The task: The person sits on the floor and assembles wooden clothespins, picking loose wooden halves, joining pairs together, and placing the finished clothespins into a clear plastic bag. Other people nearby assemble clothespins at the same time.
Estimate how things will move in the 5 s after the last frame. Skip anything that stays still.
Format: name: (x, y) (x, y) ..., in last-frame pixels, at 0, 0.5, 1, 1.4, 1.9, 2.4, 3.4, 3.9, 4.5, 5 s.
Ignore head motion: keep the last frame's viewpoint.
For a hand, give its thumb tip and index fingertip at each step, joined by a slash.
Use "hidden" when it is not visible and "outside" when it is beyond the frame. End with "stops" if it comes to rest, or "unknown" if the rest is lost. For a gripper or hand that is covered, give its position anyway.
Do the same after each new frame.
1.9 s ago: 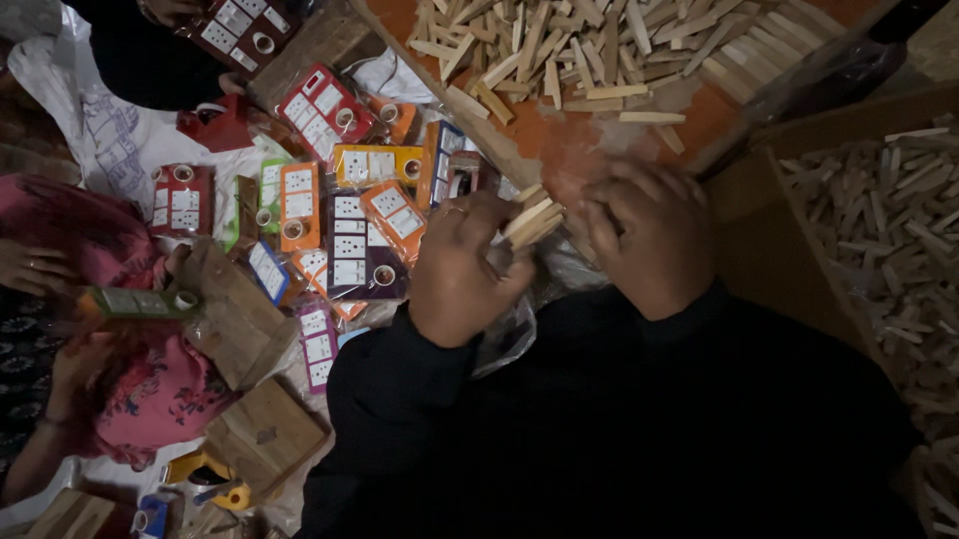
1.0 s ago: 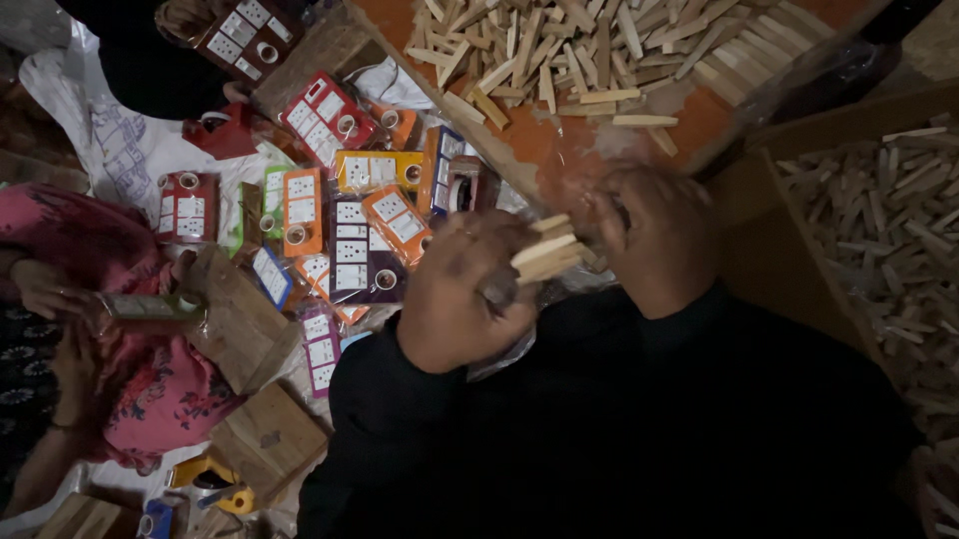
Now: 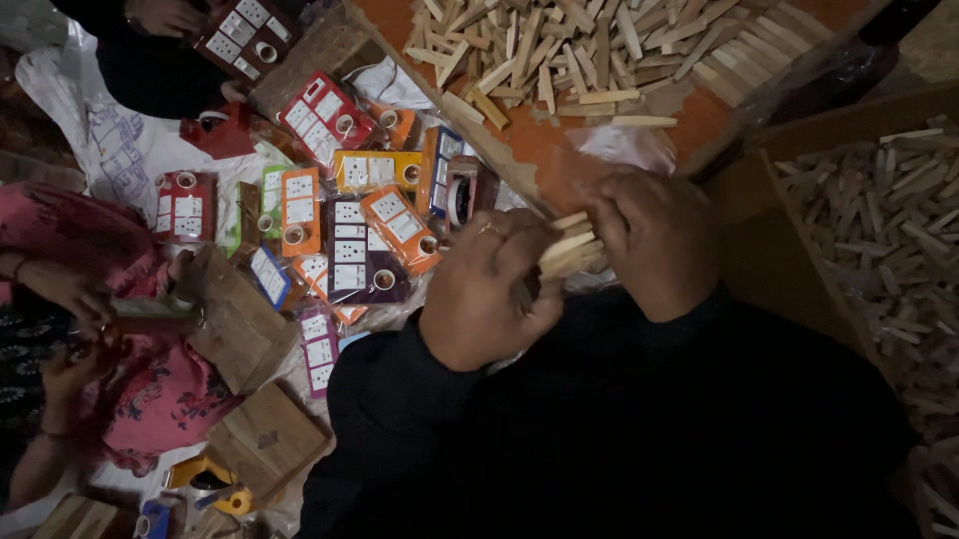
clear plastic bag: (608, 165) (593, 165) (596, 165) (592, 164) (598, 161) (603, 157) (609, 150) (602, 156) (580, 157) (578, 159)
bunch of wooden clothespin halves: (568, 247) (550, 212) (555, 209) (563, 206) (566, 199) (567, 190) (572, 179) (567, 179) (566, 185) (563, 170)
left hand: (551, 281)/(551, 234) (541, 240)/(526, 188) (549, 235)/(539, 194) (562, 234)/(548, 185) (561, 233)/(547, 190) (571, 224)/(552, 180) (540, 215)/(550, 180) (544, 209)/(534, 196) (554, 215)/(538, 206) (556, 198)/(545, 194)
right hand: (597, 199)/(602, 193) (591, 214)/(590, 204) (595, 204)/(607, 187) (597, 205)/(597, 193) (602, 209)/(627, 173) (608, 213)/(611, 169) (605, 203)/(603, 192) (605, 204)/(606, 198) (597, 203)/(628, 174) (599, 198)/(611, 175)

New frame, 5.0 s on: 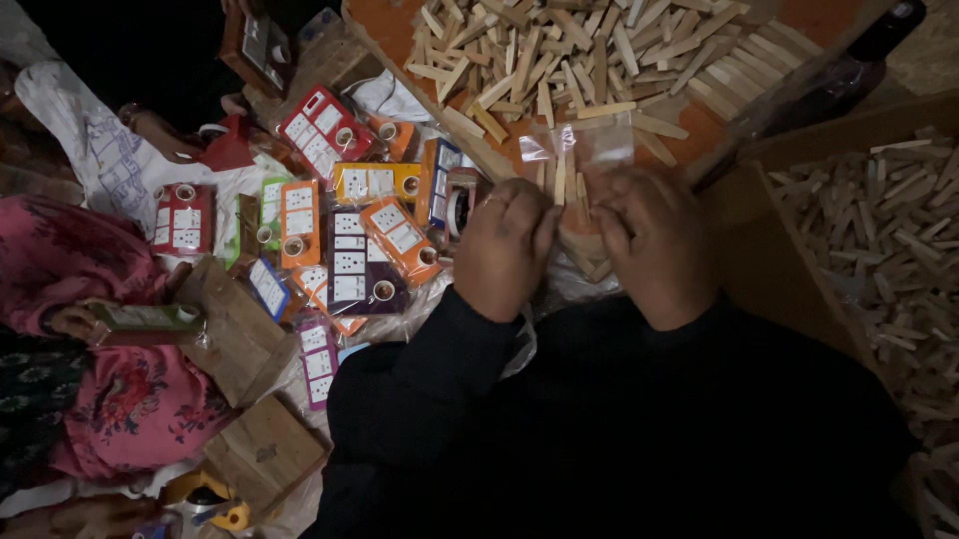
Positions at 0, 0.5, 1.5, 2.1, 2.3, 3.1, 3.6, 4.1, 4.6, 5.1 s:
left hand: (556, 209)/(544, 205) (580, 238)/(565, 188) (544, 221)/(531, 212) (561, 233)/(554, 227) (567, 242)/(558, 228) (555, 240)/(548, 214) (557, 240)/(552, 226) (557, 232)/(547, 218) (570, 208)/(552, 177) (573, 194)/(558, 181)
right hand: (597, 209)/(610, 186) (601, 209)/(615, 184) (598, 214)/(613, 185) (569, 211)/(573, 172) (571, 203)/(573, 170) (605, 187)/(611, 164) (602, 188)/(608, 170) (605, 205)/(593, 191) (591, 206)/(588, 191) (602, 206)/(600, 193)

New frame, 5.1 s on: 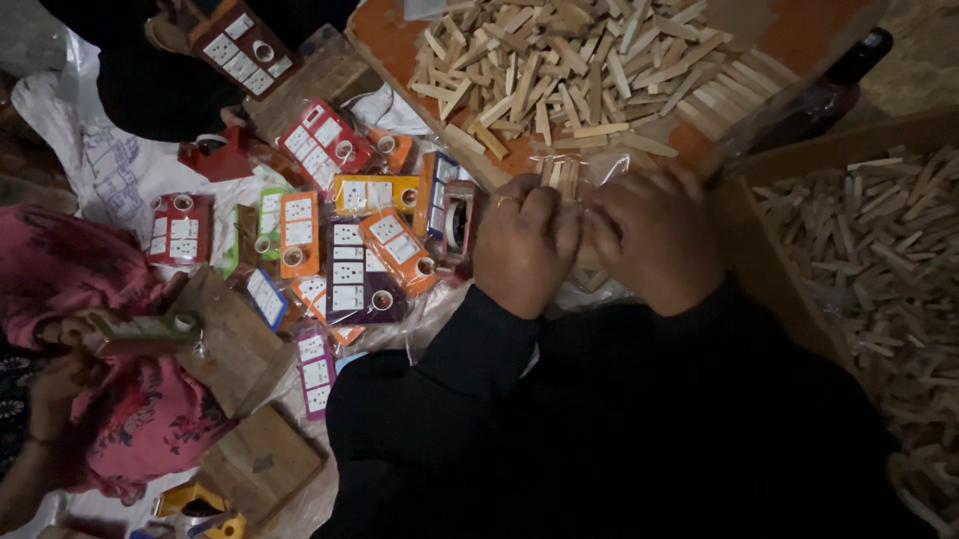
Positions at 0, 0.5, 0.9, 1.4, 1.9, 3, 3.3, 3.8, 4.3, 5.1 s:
yellowish wooden clothespin half: (489, 139) (489, 139) (489, 139) (489, 139) (489, 139) (489, 139) (489, 139) (487, 139) (487, 162) (566, 243)
left hand: (569, 207)/(555, 195) (572, 217)/(560, 204) (571, 215)/(560, 205) (560, 218)/(544, 194) (539, 209)/(534, 206) (554, 209)/(539, 199) (547, 210)/(540, 197) (506, 153)/(477, 167) (479, 185)/(466, 188) (559, 259)/(550, 247)
right hand: (597, 219)/(595, 207) (603, 237)/(590, 199) (603, 241)/(587, 206) (601, 242)/(586, 210) (600, 241)/(586, 209) (595, 241)/(580, 207) (592, 236)/(582, 204) (589, 230)/(583, 205) (580, 242)/(576, 205) (585, 232)/(580, 197)

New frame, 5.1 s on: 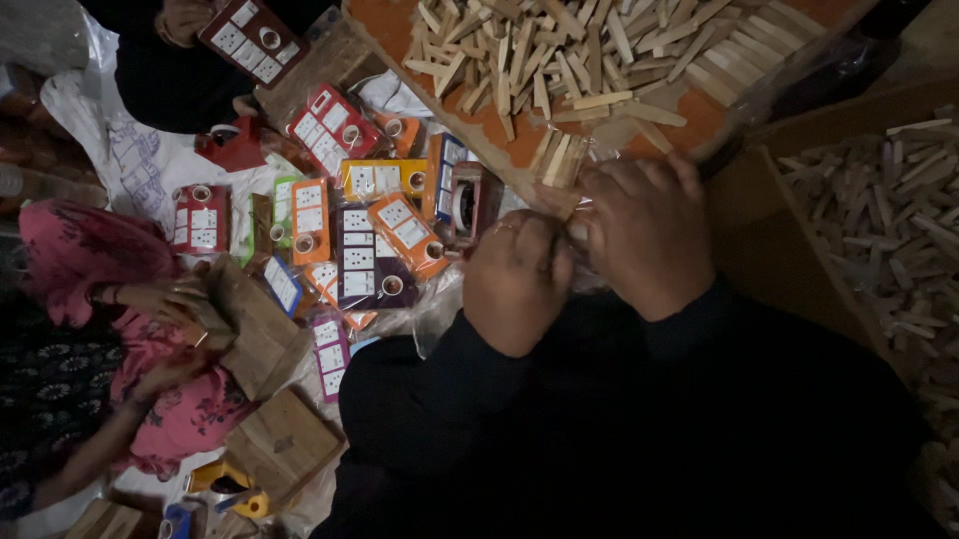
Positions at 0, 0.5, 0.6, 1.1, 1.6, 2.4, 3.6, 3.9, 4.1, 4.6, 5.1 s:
yellowish wooden clothespin half: (565, 223) hidden hidden hidden (581, 169) (584, 169) (562, 222) (577, 205) (557, 200) (573, 204) (572, 205)
left hand: (562, 240)/(552, 227) (577, 235)/(564, 228) (579, 233)/(566, 225) (576, 235)/(576, 215) (581, 202)/(576, 177) (573, 208)/(572, 191) (544, 256)/(542, 241) (566, 242)/(560, 227) (546, 235)/(539, 225) (560, 237)/(554, 229) (560, 237)/(557, 229)
right hand: (591, 211)/(586, 175) (593, 206)/(589, 170) (595, 201)/(590, 175) (591, 202)/(601, 184) (591, 210)/(600, 197) (601, 210)/(601, 186) (586, 211)/(605, 187) (583, 217)/(602, 203) (592, 208)/(602, 198) (593, 209)/(603, 166) (582, 221)/(592, 182)

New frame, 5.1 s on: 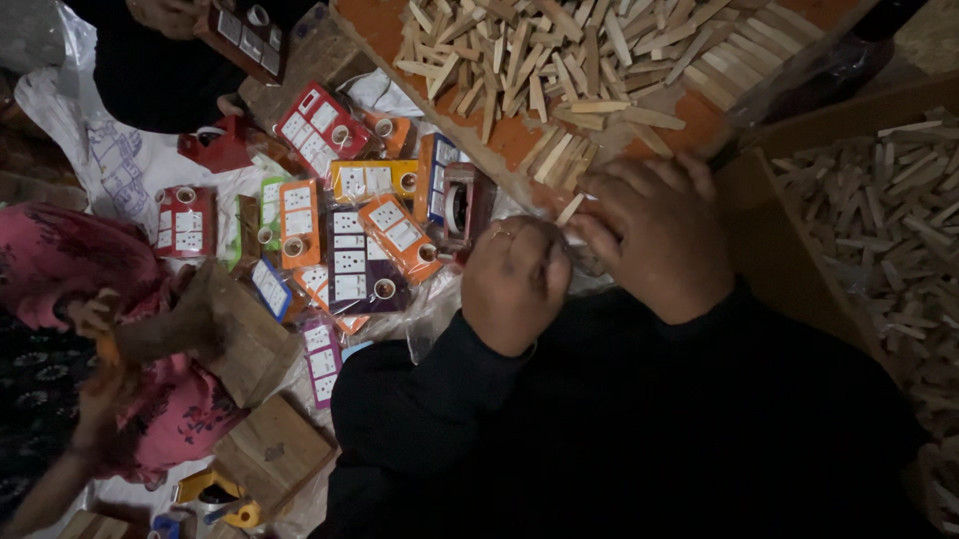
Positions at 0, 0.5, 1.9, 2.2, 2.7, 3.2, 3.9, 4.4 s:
yellowish wooden clothespin half: (569, 210) (569, 207) (590, 174) stops
wooden clothespin half: hidden hidden hidden (521, 51) (482, 164) (512, 229) (517, 236) (563, 221)
left hand: (557, 242)/(553, 234) (550, 224)/(544, 202) (549, 232)/(565, 188) (519, 58)/(510, 46) (464, 166)/(455, 166) (502, 241)/(493, 237) (500, 246)/(495, 247) (550, 239)/(534, 243)
right hand: (578, 225)/(588, 185) (579, 224)/(585, 185) (580, 233)/(598, 208) (584, 232)/(601, 209) (579, 235)/(602, 209) (579, 230)/(608, 195) (591, 214)/(603, 204) (595, 210)/(608, 198)

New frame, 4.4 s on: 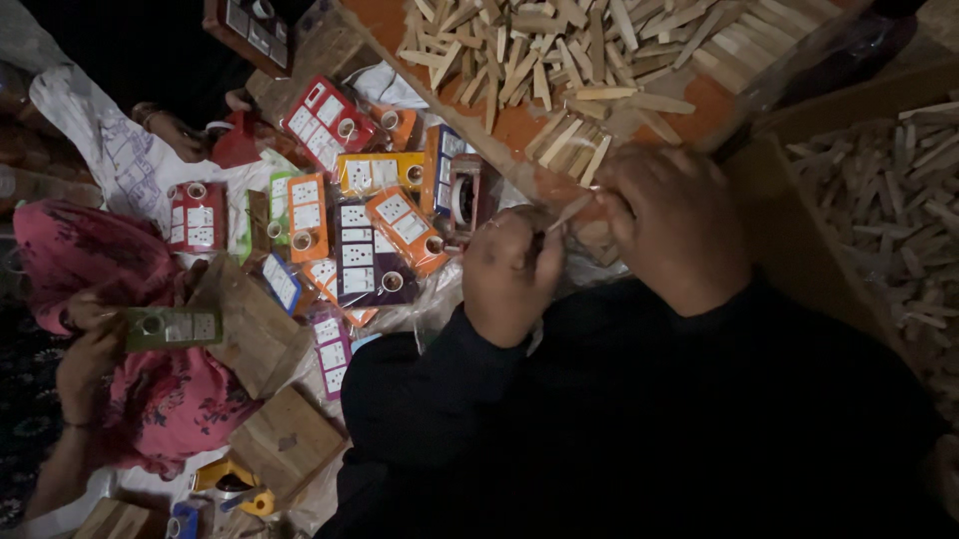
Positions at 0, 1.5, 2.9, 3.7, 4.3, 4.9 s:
wooden clothespin half: (569, 211) (572, 209) (542, 229) (584, 214) (575, 198) (583, 200)
left hand: (556, 230)/(540, 233) (562, 239)/(534, 232) (530, 255)/(517, 245) (565, 237)/(548, 223) (566, 221)/(547, 214) (562, 235)/(549, 227)
right hand: (603, 200)/(615, 187) (603, 208)/(610, 190) (576, 207)/(588, 203) (627, 180)/(605, 147) (607, 187)/(608, 173) (587, 229)/(606, 186)

